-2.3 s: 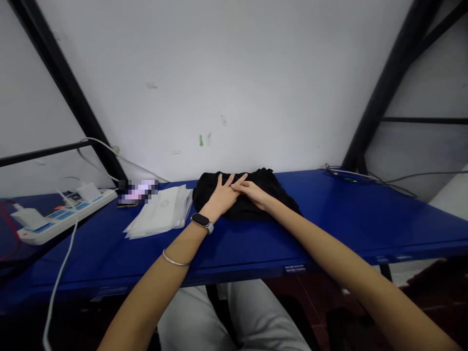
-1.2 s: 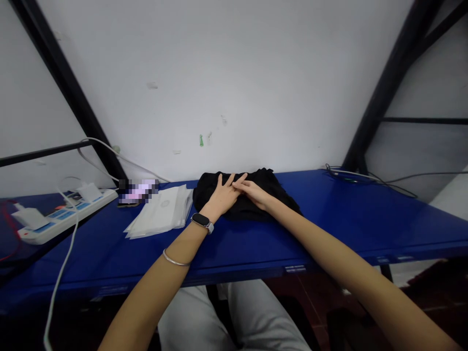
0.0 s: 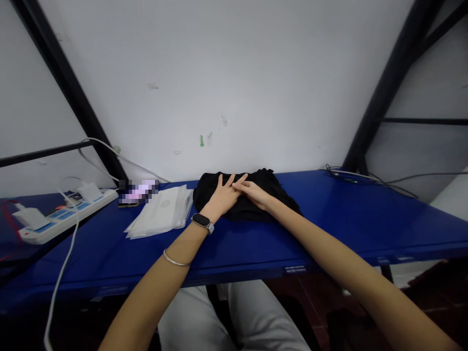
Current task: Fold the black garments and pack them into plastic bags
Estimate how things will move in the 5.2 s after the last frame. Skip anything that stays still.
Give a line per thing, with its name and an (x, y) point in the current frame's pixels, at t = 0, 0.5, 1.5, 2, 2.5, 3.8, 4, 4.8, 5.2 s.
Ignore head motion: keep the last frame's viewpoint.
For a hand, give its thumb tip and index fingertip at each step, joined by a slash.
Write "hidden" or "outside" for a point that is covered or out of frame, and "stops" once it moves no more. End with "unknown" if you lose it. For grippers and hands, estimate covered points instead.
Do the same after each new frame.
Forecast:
left hand: (237, 195)/(247, 188) (237, 195)/(247, 188) (237, 196)/(249, 188) (237, 195)/(248, 187) (237, 195)/(248, 189) (237, 195)/(248, 188) (237, 195)/(248, 188) (237, 195)/(246, 187) (233, 191)/(232, 188)
right hand: (232, 186)/(231, 187) (233, 186)/(231, 187) (233, 186)/(231, 187) (232, 185)/(231, 189) (233, 188)/(232, 188) (235, 188)/(234, 189) (235, 187)/(233, 188) (235, 189)/(231, 188) (248, 191)/(246, 188)

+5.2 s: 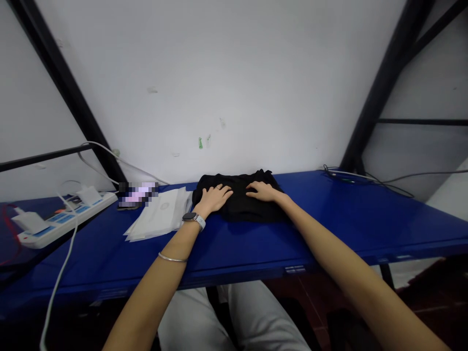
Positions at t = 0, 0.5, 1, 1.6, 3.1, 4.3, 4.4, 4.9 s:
black garment: (241, 200) (243, 209) (241, 208) (240, 205) (239, 207) (238, 192) (235, 191) (239, 189)
left hand: (232, 192)/(231, 189) (216, 189)/(216, 184) (207, 182)/(211, 183) (217, 177)/(222, 179) (207, 211)/(203, 204) (225, 181)/(224, 186) (227, 181)/(226, 187) (230, 172)/(239, 174)
right hand: (247, 192)/(245, 189) (263, 182)/(260, 187) (266, 187)/(254, 175) (255, 187)/(250, 184) (269, 205)/(265, 204) (250, 181)/(245, 166) (242, 190)/(241, 186) (236, 186)/(246, 173)

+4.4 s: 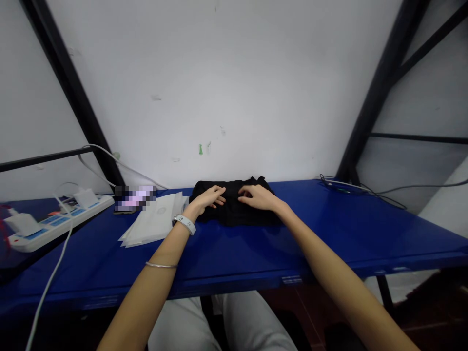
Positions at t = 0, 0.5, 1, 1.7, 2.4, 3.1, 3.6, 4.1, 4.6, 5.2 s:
black garment: (234, 198) (237, 196) (236, 197) (237, 201) (250, 187) (248, 193) (250, 187) (229, 197) (228, 205) (224, 204)
frosted plastic bag: (157, 216) (157, 216) (157, 216) (157, 216) (167, 217) (168, 220) (174, 208) (204, 210) (203, 206) (204, 204)
left hand: (226, 188)/(225, 193) (228, 179)/(237, 181) (218, 184)/(220, 185) (186, 197)/(182, 194) (183, 207)/(175, 206) (187, 212)/(177, 211) (185, 190)/(183, 196) (224, 200)/(221, 205) (220, 190)/(218, 197) (224, 189)/(229, 191)
right hand: (240, 197)/(239, 193) (235, 193)/(245, 180) (253, 188)/(251, 178) (234, 210)/(239, 191) (256, 194)/(254, 179) (249, 203)/(248, 183) (257, 189)/(253, 184) (234, 203)/(227, 187) (235, 215)/(221, 211) (216, 212)/(213, 205)

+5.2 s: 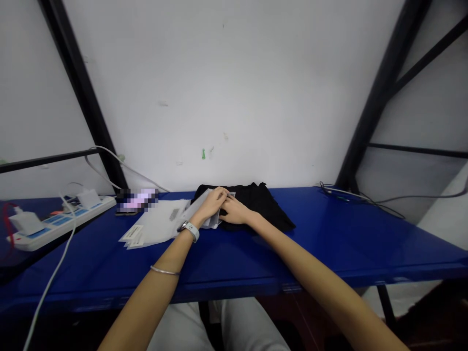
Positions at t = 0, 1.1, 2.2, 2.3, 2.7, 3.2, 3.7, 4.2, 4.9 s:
black garment: (224, 209) (231, 198) hidden hidden hidden (231, 195) (276, 182) hidden hidden
frosted plastic bag: (208, 209) (225, 193) (227, 195) (228, 194) (226, 194) (231, 192) (278, 181) (305, 202) (305, 202)
black garment: (252, 203) (252, 203) (252, 203) (252, 203) (252, 203) (252, 203) (252, 203) (252, 203) (242, 228)
left hand: (225, 194)/(230, 196) (224, 199)/(225, 204) (219, 202)/(219, 202) (219, 202)/(218, 203) (219, 203)/(214, 204) (216, 190)/(211, 190) (204, 196)/(206, 195) (205, 203)/(206, 204) (206, 195)/(201, 195)
right hand: (217, 216)/(214, 209) (225, 203)/(223, 194) (228, 203)/(224, 199) (225, 206)/(220, 201) (232, 199)/(231, 202) (250, 198)/(244, 190) (286, 183)/(287, 177) (275, 195)/(279, 198) (265, 195)/(262, 189)

